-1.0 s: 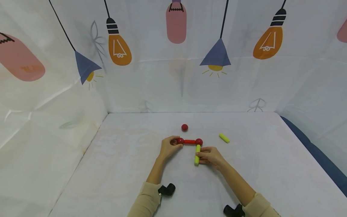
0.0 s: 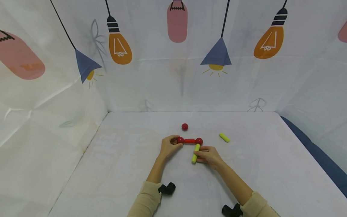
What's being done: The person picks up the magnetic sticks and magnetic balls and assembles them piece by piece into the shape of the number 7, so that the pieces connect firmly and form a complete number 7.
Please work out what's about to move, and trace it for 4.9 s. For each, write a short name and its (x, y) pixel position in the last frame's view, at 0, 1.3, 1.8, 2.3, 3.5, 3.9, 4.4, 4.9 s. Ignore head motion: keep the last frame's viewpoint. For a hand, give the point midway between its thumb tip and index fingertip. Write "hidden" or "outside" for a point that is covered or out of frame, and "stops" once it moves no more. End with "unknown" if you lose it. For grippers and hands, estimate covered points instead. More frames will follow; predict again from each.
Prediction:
left hand: (182, 142) (195, 154) (196, 153) stops
right hand: (198, 152) (198, 152) (199, 152) (198, 152) (209, 147) (225, 139) (234, 134) (229, 135)

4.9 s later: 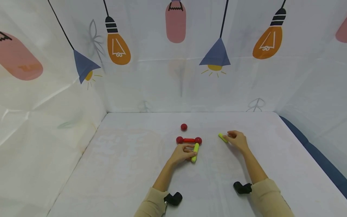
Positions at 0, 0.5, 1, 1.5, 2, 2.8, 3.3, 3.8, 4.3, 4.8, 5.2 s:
short yellow-green magnetic stick: (223, 137) (223, 137) (224, 138) (221, 143) (215, 149) (205, 160) (200, 165) (194, 167) (193, 166) (191, 168) (189, 167)
right hand: (228, 136) (225, 139) (225, 139) (223, 144) (217, 150) (206, 161) (201, 166) (194, 167) (192, 167) (190, 170) (189, 170)

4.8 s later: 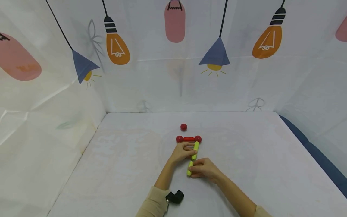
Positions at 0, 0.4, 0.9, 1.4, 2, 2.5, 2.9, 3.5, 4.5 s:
short yellow-green magnetic stick: (190, 168) (189, 168) (189, 167) (190, 167) (192, 166) (194, 168) (205, 163) (214, 153) (216, 154)
right hand: (190, 170) (189, 170) (188, 169) (189, 169) (191, 168) (194, 170) (206, 165) (216, 156) (220, 155)

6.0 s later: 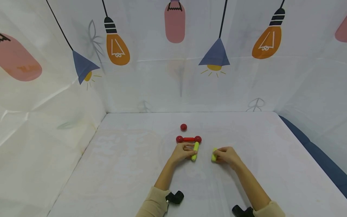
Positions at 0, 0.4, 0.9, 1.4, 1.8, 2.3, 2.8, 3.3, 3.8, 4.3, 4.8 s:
short yellow-green magnetic stick: (214, 155) (205, 161) (195, 169) (192, 167) stops
right hand: (216, 156) (207, 162) (196, 168) (192, 168) (192, 166) stops

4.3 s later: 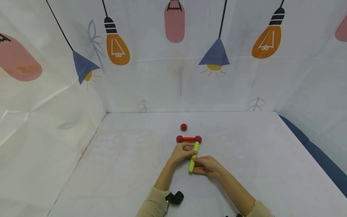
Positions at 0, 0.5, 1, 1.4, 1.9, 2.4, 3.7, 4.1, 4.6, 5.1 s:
red magnetic ball: (184, 127) (184, 127) (184, 127) (184, 127) (184, 127) (184, 127) (184, 127) (180, 126) (173, 130) (172, 140)
left hand: (196, 150) (196, 151) (196, 151) (197, 151) (196, 150) (183, 137) (186, 127) (181, 126) (173, 130) (173, 140)

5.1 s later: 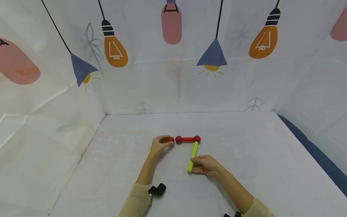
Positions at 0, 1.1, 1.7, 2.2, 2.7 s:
short yellow-green magnetic stick: (191, 166) (191, 161) (191, 157) stops
red magnetic ball: (171, 140) (180, 162) (184, 167) (187, 168) (188, 168)
left hand: (171, 141) (182, 164) (186, 169) (188, 170) (189, 169)
right hand: (191, 162) (192, 157) stops

